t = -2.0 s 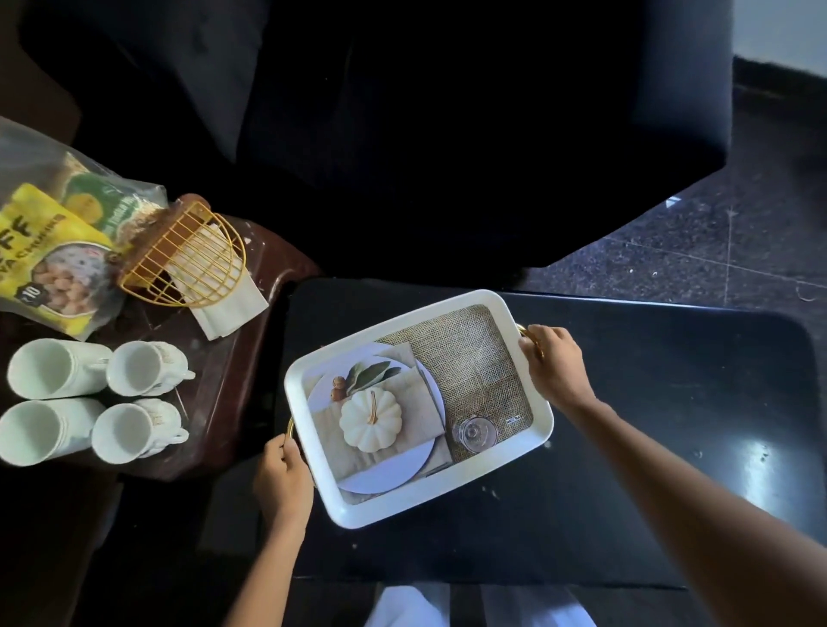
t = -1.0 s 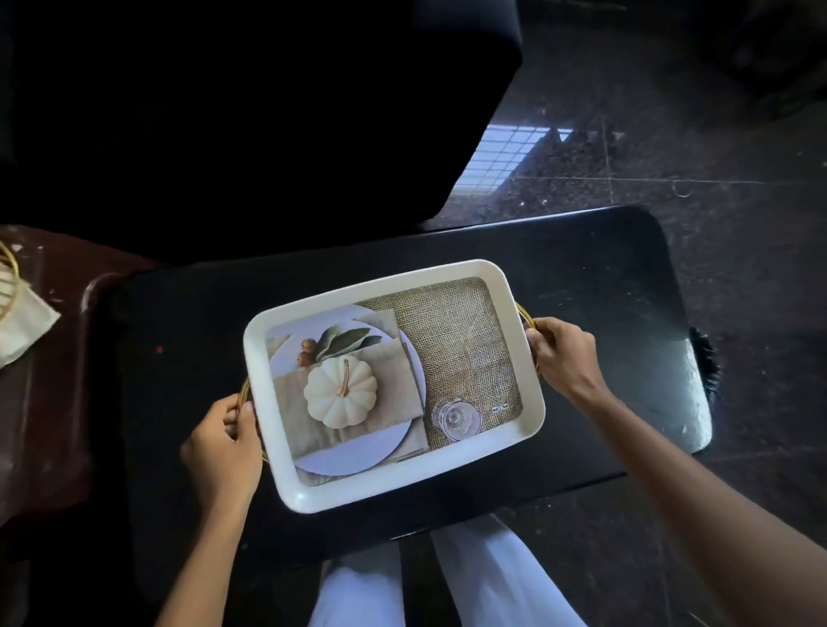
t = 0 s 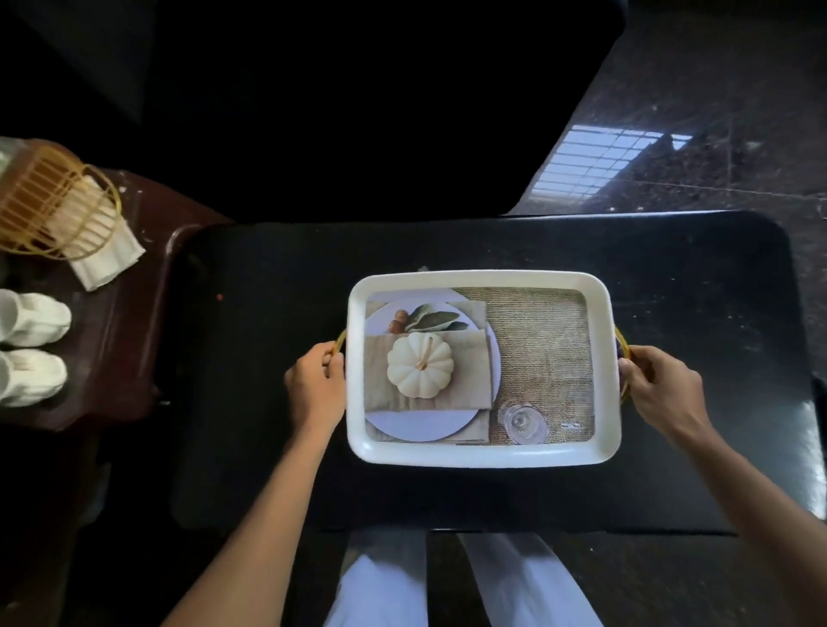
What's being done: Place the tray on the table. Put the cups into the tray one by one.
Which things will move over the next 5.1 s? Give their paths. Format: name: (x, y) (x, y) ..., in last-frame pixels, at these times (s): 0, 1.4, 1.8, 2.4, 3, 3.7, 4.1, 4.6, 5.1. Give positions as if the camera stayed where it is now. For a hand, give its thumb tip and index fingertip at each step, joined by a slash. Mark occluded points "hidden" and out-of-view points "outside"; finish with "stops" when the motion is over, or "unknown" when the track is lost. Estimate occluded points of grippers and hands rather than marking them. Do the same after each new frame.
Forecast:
small white cup: (26, 378) (26, 378) (19, 377) (123, 421) (377, 417) (388, 422) stops
left hand: (330, 357)/(344, 355) outside outside (58, 422)/(80, 408) (337, 418)/(346, 409) (354, 425)/(359, 415) (303, 428)/(313, 416) outside outside
right hand: (622, 362)/(616, 358) (40, 401)/(49, 371) (45, 393)/(37, 386) (154, 437)/(142, 431) (407, 433)/(405, 421) (416, 434)/(417, 422) (407, 442)/(413, 415) (162, 412)/(159, 401) outside

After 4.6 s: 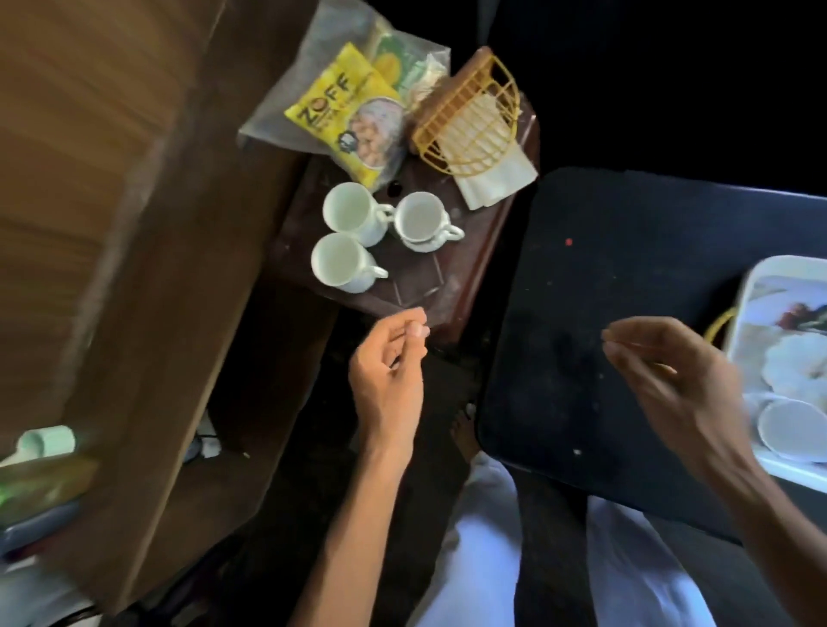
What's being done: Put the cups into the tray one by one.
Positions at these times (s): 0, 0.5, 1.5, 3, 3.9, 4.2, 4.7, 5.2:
tall white mug: (344, 262) (344, 262) (415, 298) (788, 359) stops
left hand: (412, 330)/(422, 316) (290, 266)/(296, 253) (375, 298)/(384, 286) (765, 357)/(761, 360) (561, 324)/(577, 309) (419, 285)/(432, 271) (379, 240)/(381, 228) (384, 240)/(391, 228)
right hand: (608, 350)/(610, 338) (391, 279)/(395, 265) (447, 317)/(445, 304) outside (719, 337)/(721, 312) (545, 284)/(544, 263) (446, 240)/(452, 226) (445, 234)/(457, 236)

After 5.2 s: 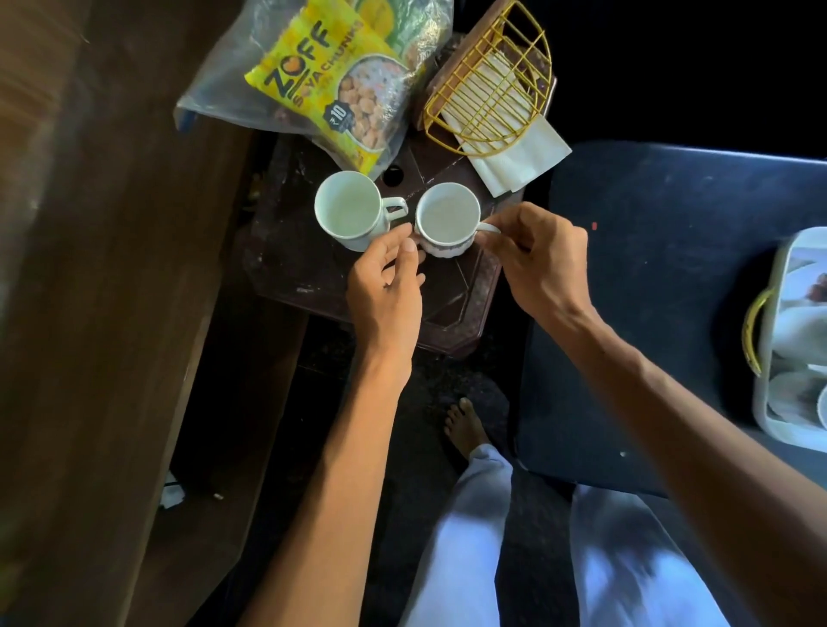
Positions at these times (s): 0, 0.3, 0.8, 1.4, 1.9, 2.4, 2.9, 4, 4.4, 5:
small white cup: (448, 219) (488, 247) (704, 323) outside outside outside stops
tall white mug: (351, 208) (351, 208) (351, 208) (351, 208) (351, 208) (351, 208) (351, 208) (351, 208) (361, 214) (518, 294)
left hand: (403, 244)/(406, 226) (438, 246)/(438, 229) (669, 320)/(676, 304) outside outside outside (808, 388)/outside (310, 232)/(309, 211) (321, 228)/(321, 209) (486, 303)/(503, 286)
right hand: (478, 230)/(489, 231) (524, 259)/(533, 257) (757, 346)/(756, 338) outside outside outside outside (419, 215)/(421, 196) (397, 212)/(399, 205) (578, 301)/(576, 294)

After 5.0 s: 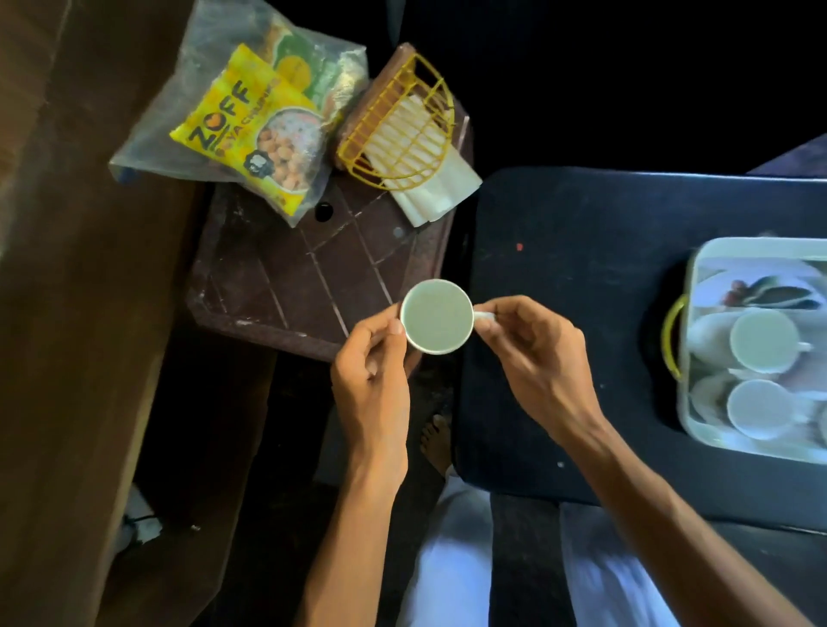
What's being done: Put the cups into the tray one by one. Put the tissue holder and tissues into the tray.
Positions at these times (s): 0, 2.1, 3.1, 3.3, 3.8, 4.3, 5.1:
tall white mug: (437, 317) outside stops
gold wire and wood tissue holder: (395, 120) (395, 120) (409, 110) (407, 106) (469, 183) (717, 353) outside

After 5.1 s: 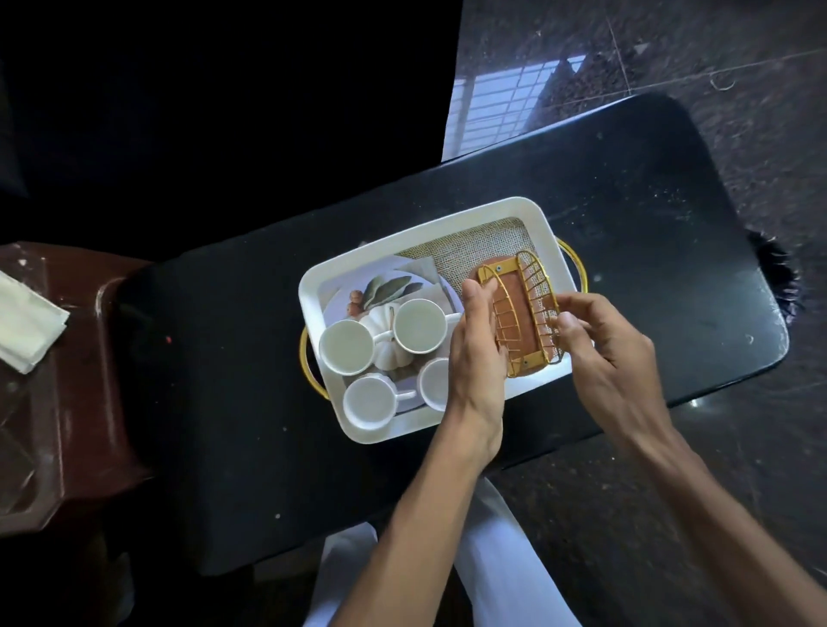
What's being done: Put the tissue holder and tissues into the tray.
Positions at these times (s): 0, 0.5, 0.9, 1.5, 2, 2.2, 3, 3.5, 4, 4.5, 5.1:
folded white tissues: (26, 322) (26, 322) (26, 322) (26, 322) (26, 322) (26, 322) (25, 334) (51, 400) (204, 376) (444, 320) (539, 309)
left hand: (478, 278)/(501, 273) (469, 281)/(497, 283) (469, 284)/(497, 283) (323, 314)/(344, 290) outside outside outside/(0, 369) outside (145, 350)/(142, 343) (400, 279)/(400, 256) (509, 264)/(514, 257)
right hand: (566, 314)/(547, 302) (553, 316)/(538, 305) (552, 316)/(539, 307) (435, 336)/(454, 295) (77, 407)/(94, 321) (22, 383)/(41, 305) (35, 335)/(59, 320) (74, 408)/(81, 390) (254, 387)/(263, 351) (491, 340)/(490, 332) (558, 355)/(572, 342)

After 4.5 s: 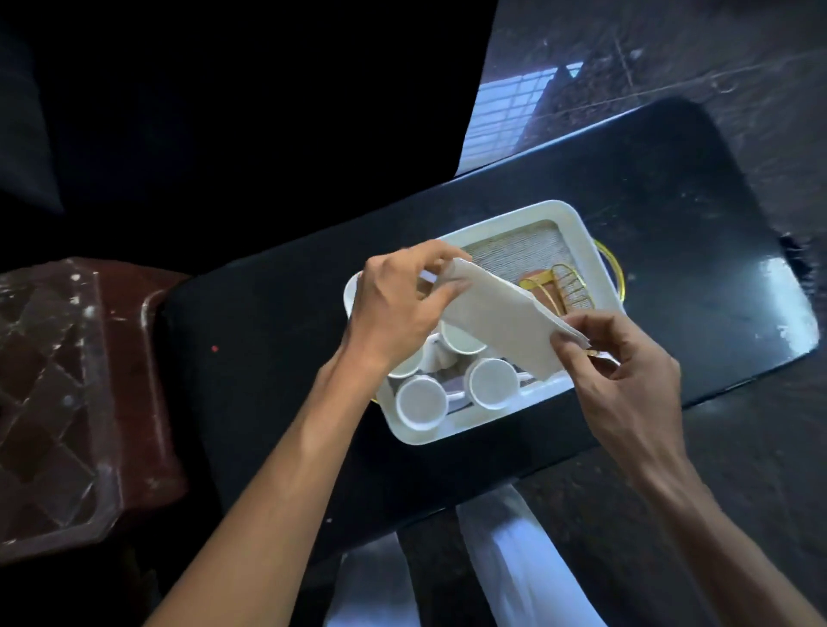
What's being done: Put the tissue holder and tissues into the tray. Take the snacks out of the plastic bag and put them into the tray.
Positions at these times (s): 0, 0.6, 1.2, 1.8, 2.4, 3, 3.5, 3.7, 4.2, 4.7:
folded white tissues: (512, 318) (591, 305) (575, 304) (550, 312) (550, 312) (550, 312) (550, 312) (550, 312) hidden hidden
clear zip bag of snack packets: outside outside outside outside outside outside outside (26, 534) (441, 527) outside
left hand: (465, 280)/(463, 259) (556, 264)/(560, 257) (540, 268)/(545, 250) (342, 347)/(323, 307) outside outside outside unknown
right hand: (556, 336)/(558, 328) (610, 350)/(623, 337) (580, 359)/(596, 338) (398, 365)/(401, 311) (49, 465)/(90, 373) outside unknown

